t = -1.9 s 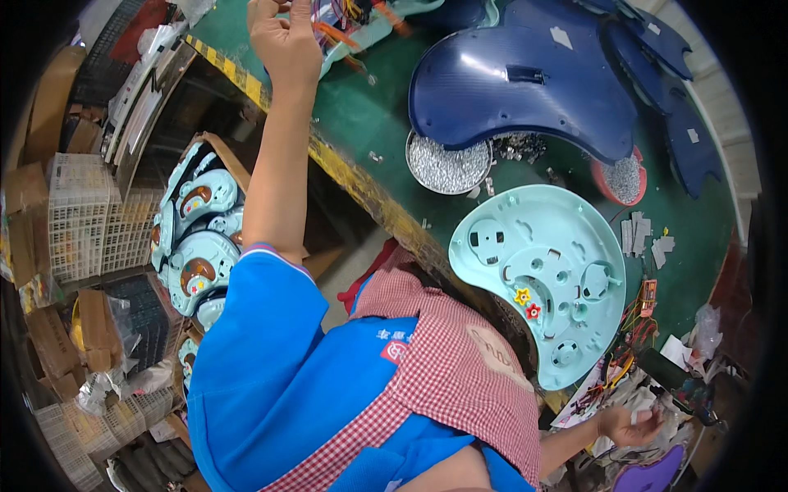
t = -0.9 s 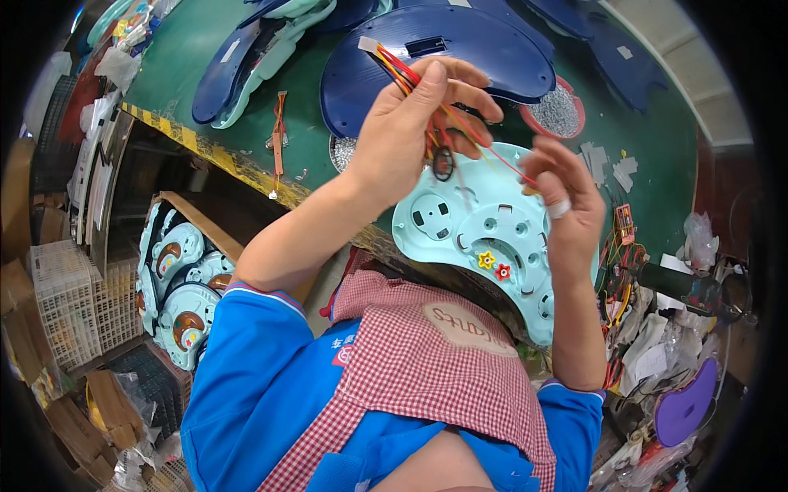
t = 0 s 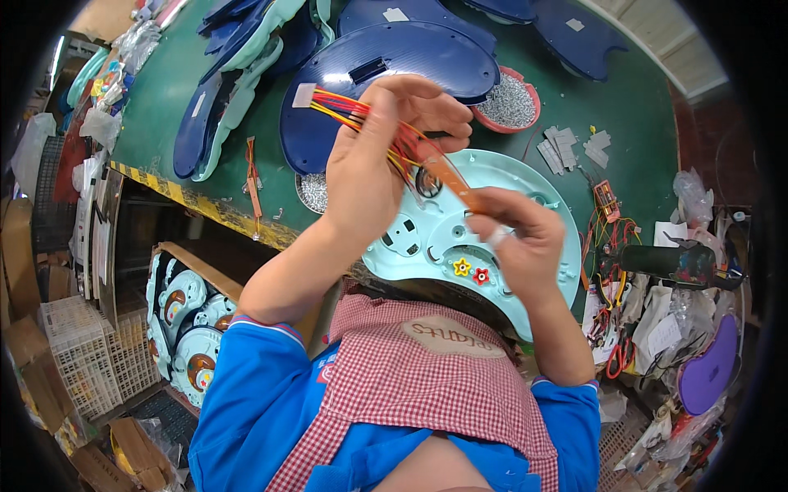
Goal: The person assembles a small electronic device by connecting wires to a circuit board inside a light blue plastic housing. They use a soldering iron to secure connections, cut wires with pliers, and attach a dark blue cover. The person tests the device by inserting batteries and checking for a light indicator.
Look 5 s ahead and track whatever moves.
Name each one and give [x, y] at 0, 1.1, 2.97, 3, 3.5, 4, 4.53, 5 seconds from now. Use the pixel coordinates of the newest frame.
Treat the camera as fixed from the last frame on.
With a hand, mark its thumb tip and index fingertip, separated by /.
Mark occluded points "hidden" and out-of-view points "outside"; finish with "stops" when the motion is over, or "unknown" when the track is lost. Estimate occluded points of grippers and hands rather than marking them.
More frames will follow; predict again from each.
wire harness with orange circuit board and small speaker: [419, 150] [457, 215] [413, 234] [413, 234] [409, 233] [409, 228] [419, 237] [417, 233]
dark electric screwdriver: [671, 262] [669, 262] [581, 284] [580, 283] [576, 290] [606, 302] [588, 316] [597, 298]
left hand: [380, 88]/[430, 87] [455, 225]/[459, 227] [474, 266]/[477, 256] [473, 267]/[476, 258] [473, 269]/[475, 261] [472, 271]/[476, 259] [482, 278]/[486, 272] [480, 273]/[480, 266]
right hand: [470, 222]/[473, 196] [693, 286]/[691, 233] [587, 329]/[592, 215] [587, 332]/[591, 217] [577, 342]/[590, 222] [596, 341]/[618, 237] [553, 336]/[582, 248] [573, 327]/[600, 222]

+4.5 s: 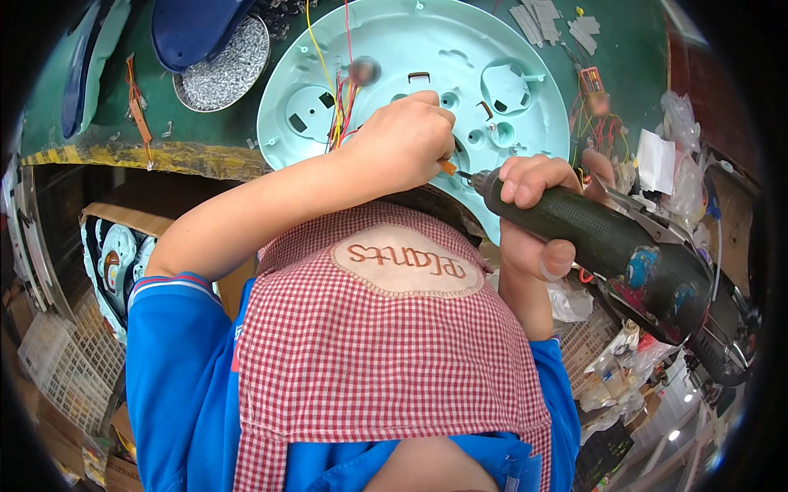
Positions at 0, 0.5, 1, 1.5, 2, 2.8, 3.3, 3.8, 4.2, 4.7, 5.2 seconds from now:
wire harness with orange circuit board and small speaker: [345, 117] [343, 112] [421, 158] [425, 160] [429, 159] [417, 156] [417, 156] [414, 154] [428, 161] [412, 154] [419, 157]
dark electric screwdriver: [603, 240] [614, 215] [587, 151] [592, 173] [583, 207] [534, 125] [584, 173] [514, 181] [550, 192] [529, 202] [530, 174]
left hand: [436, 163]/[440, 155] [434, 158]/[432, 148] [410, 131]/[413, 122] [415, 146]/[411, 137] [425, 157]/[421, 145] [389, 128]/[391, 115] [412, 154]/[412, 137] [387, 172]/[394, 138] [402, 165]/[403, 140] [391, 174]/[396, 136] [383, 173]/[392, 141]
right hand: [561, 270]/[589, 140] [594, 264]/[617, 111] [571, 177]/[568, 55] [619, 271]/[616, 70] [597, 306]/[613, 99] [491, 148]/[511, 39] [627, 293]/[609, 63] [508, 265]/[514, 78] [587, 306]/[606, 81] [544, 293]/[561, 86] [551, 274]/[553, 76]

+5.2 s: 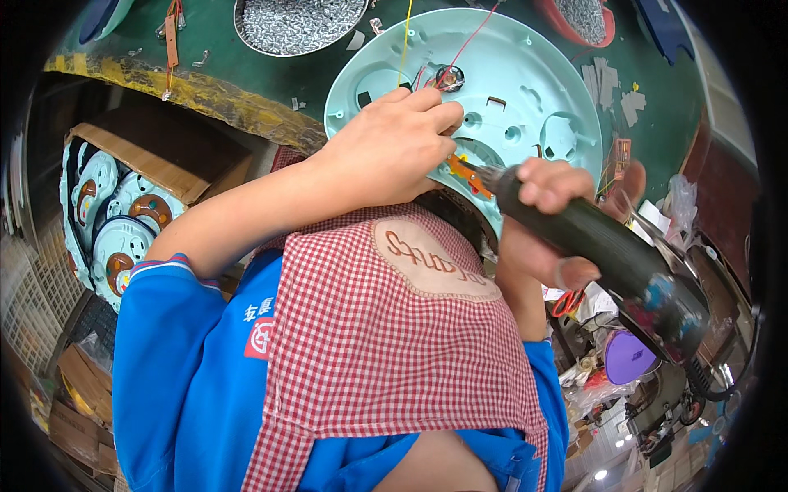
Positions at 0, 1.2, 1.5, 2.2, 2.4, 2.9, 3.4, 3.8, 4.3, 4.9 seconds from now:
wire harness with orange circuit board and small speaker: [465, 172] [421, 137] [429, 135] [487, 159] [490, 161] [488, 168] [501, 168] [488, 167] [488, 180] [494, 175]
dark electric screwdriver: [597, 246] [646, 282] [646, 273] [655, 242] stops
left hand: [424, 176]/[444, 148] [424, 82]/[441, 63] [441, 88]/[460, 69] [471, 143]/[516, 104] [478, 149]/[514, 115] [495, 149]/[514, 119] [472, 165]/[521, 145] [482, 189]/[513, 153] [466, 194]/[507, 166] [474, 178]/[513, 152]
right hand: [584, 322]/[626, 166] [637, 329]/[677, 237] [638, 296]/[662, 216] [480, 169]/[504, 127] [478, 170]/[505, 137] [478, 172]/[508, 144] [492, 182]/[523, 151] [503, 192]/[513, 155] [481, 185]/[475, 165] [503, 189]/[521, 155]

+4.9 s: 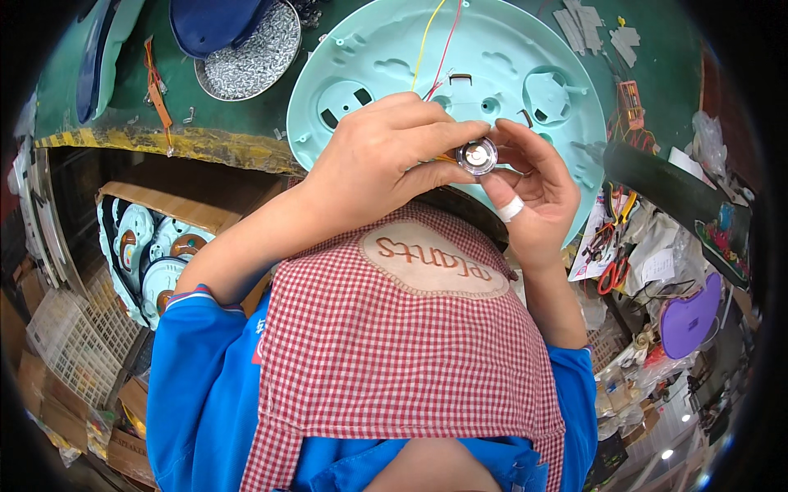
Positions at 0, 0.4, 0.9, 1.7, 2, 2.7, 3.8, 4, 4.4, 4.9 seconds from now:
wire harness with orange circuit board and small speaker: [470, 156] [492, 177] [481, 191] [489, 168] [490, 171] [475, 176] [542, 148] [532, 149] [532, 148] [524, 159]
dark electric screwdriver: [675, 192] [675, 192] [688, 201] [688, 238] [676, 232] [678, 246] [685, 269] [681, 265] [673, 241] [684, 229]
left hand: [452, 165]/[481, 126] [474, 172]/[515, 160] [527, 197]/[532, 188] [532, 149]/[531, 137] [531, 148]/[538, 140] [530, 147]/[537, 136] [530, 166]/[550, 154] [516, 160]/[542, 141] [517, 156]/[539, 139] [500, 176]/[485, 166]
right hand: [485, 170]/[495, 128] [504, 172]/[501, 153] [645, 210]/[675, 179] [656, 214]/[695, 172] [638, 199]/[681, 167] [645, 222]/[689, 185] [666, 309]/[709, 210] [663, 265]/[700, 202] [635, 208]/[682, 170] [683, 218]/[700, 243]

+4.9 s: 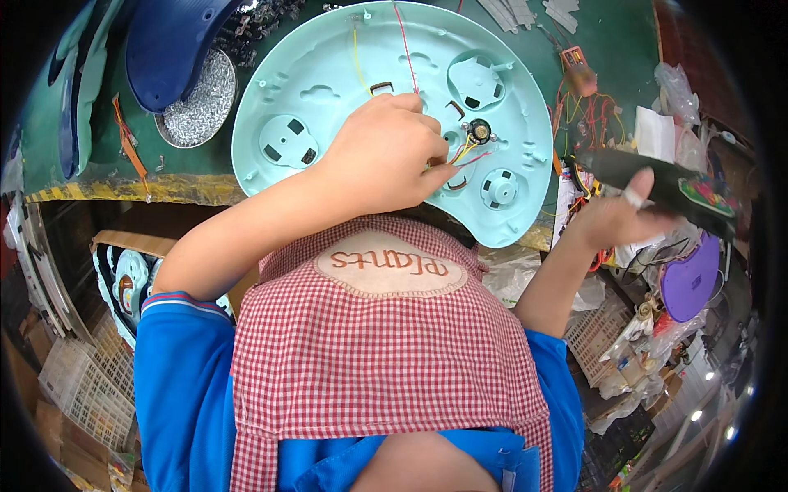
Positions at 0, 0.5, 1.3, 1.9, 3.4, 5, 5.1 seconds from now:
wire harness with orange circuit board and small speaker: [463, 150] [416, 160] [405, 157] [370, 134] [400, 143] [451, 158] [463, 158]
dark electric screwdriver: [653, 182] [651, 148] stops
left hand: [442, 172]/[425, 166] [340, 119]/[360, 106] [340, 127]/[343, 122] [378, 155]/[396, 105] [367, 129]/[358, 121] [431, 214]/[440, 151] [442, 193]/[446, 165]
right hand: [650, 171]/[677, 193] [505, 157]/[492, 144] [429, 107]/[409, 96] [392, 153]/[379, 119] [393, 115]/[378, 101] [480, 158]/[482, 140] [482, 158]/[481, 142]

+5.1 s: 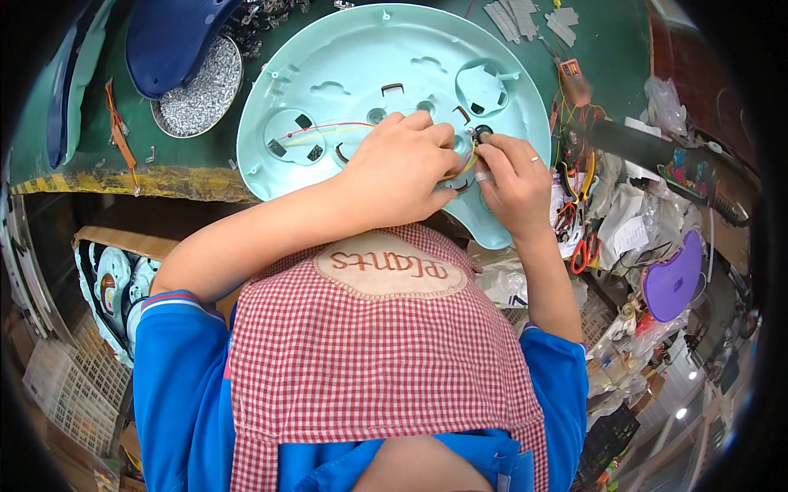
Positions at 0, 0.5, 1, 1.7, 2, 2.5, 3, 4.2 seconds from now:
wire harness with orange circuit board and small speaker: [465, 162] [440, 177] [446, 179] [480, 149] [454, 163] [419, 167] [418, 168] [345, 142]
dark blue plastic cover: [172, 37] [172, 37] [172, 37] [172, 37] [172, 37] [172, 37] [172, 37] outside
left hand: [444, 195]/[449, 168] [425, 213]/[430, 179] [428, 217]/[434, 183] [467, 172]/[460, 159] [444, 182]/[441, 135] [388, 190]/[384, 114] [387, 182]/[378, 119] unknown
right hand: [482, 163]/[484, 147] [483, 166]/[481, 148] [488, 166]/[482, 146] [489, 159]/[488, 145] [506, 168]/[506, 150] [472, 150]/[458, 126] [466, 147]/[447, 122] [370, 153]/[359, 149]

